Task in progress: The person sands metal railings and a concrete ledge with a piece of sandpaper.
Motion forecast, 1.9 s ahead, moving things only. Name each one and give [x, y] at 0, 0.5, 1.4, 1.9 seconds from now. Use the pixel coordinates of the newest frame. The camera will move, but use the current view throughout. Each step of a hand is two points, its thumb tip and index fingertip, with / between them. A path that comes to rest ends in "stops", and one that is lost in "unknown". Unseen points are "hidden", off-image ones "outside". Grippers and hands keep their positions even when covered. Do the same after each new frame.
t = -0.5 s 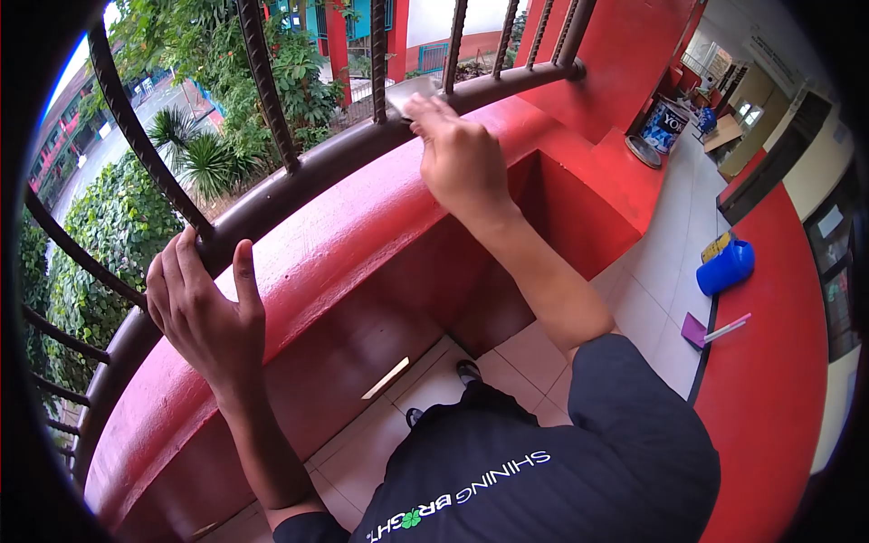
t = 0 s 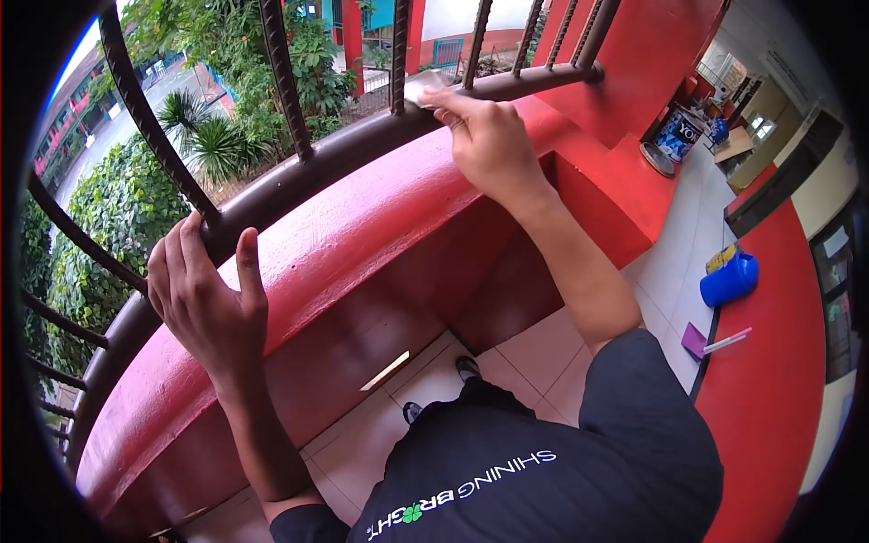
small piece of sandpaper: [426, 88] [455, 100] [493, 88] [536, 87]
right hand: [440, 123]/[422, 106] [453, 136]/[448, 110] [473, 115]/[477, 95] [520, 98]/[521, 87]

